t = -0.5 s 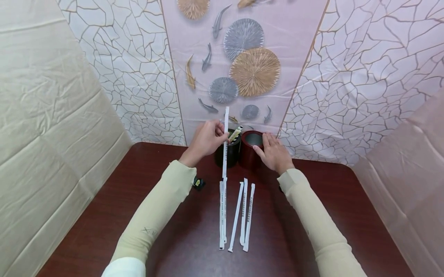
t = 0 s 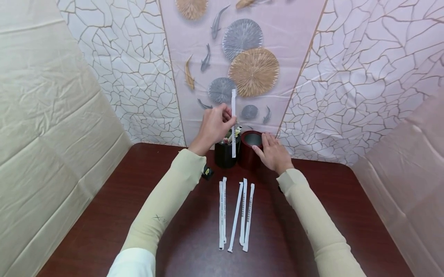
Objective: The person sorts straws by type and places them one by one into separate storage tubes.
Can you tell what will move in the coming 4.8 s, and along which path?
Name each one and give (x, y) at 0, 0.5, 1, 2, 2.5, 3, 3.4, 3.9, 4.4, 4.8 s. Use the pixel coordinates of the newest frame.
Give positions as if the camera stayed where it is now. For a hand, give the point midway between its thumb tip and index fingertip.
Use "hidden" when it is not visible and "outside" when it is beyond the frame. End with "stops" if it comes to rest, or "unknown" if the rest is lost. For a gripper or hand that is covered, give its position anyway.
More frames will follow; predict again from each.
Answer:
white paper-wrapped straw: (234, 125) (239, 116) (243, 122) (246, 134) (245, 131) stops
left hand: (238, 117) (243, 111) (247, 116) (251, 123) (238, 132) (223, 153) (222, 168) (223, 181) (224, 189) (226, 190)

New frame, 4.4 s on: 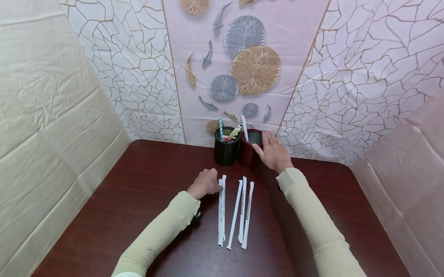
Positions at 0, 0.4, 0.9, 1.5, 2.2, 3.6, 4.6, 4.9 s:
white paper-wrapped straw: (220, 214) (220, 213) (219, 213) (220, 210) (224, 186) (241, 124) (251, 129) (251, 132)
left hand: (223, 187) (225, 188) (226, 189) (225, 186) (227, 162) (243, 108) (252, 117) (253, 122)

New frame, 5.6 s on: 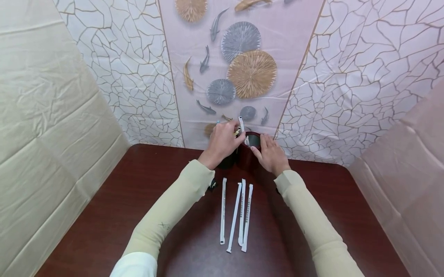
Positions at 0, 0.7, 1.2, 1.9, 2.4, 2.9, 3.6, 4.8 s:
white paper-wrapped straw: (223, 212) (223, 212) (223, 212) (223, 212) (223, 211) (223, 211) (224, 209) (229, 177)
left hand: (245, 131) (234, 146) (232, 162) (228, 187) (229, 190) (228, 192) (228, 191) (233, 160)

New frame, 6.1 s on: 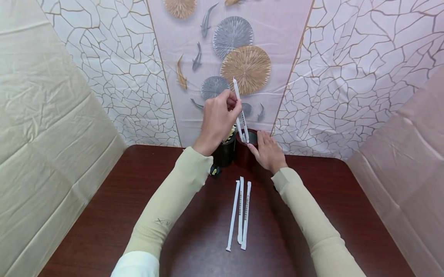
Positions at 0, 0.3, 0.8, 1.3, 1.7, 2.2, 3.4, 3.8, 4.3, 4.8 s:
white paper-wrapped straw: (241, 112) (242, 111) (242, 117) (243, 136) (243, 138) (243, 138) hidden hidden hidden hidden
left hand: (243, 102) (243, 102) (243, 110) (246, 121) (242, 123) (234, 136) (238, 182) (239, 190) stops

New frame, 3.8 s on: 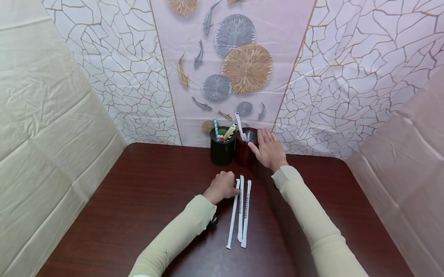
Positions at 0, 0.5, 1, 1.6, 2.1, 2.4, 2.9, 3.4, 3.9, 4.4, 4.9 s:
white paper-wrapped straw: (234, 214) (234, 214) (235, 215) (232, 213) (228, 207) (225, 199) (223, 185) (224, 160) (228, 134) (231, 111) (237, 112)
left hand: (240, 189) (241, 190) (241, 190) (240, 189) (235, 181) (233, 176) (231, 163) (231, 140) (231, 119) (233, 102) (236, 103)

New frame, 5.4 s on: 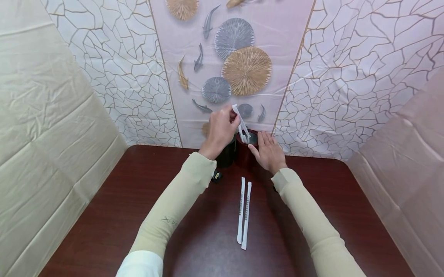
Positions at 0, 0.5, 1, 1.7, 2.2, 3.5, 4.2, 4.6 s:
white paper-wrapped straw: (242, 122) (242, 135) stops
left hand: (242, 115) (244, 119) (236, 135) (238, 164) (243, 177) (247, 188) (247, 189) (243, 184)

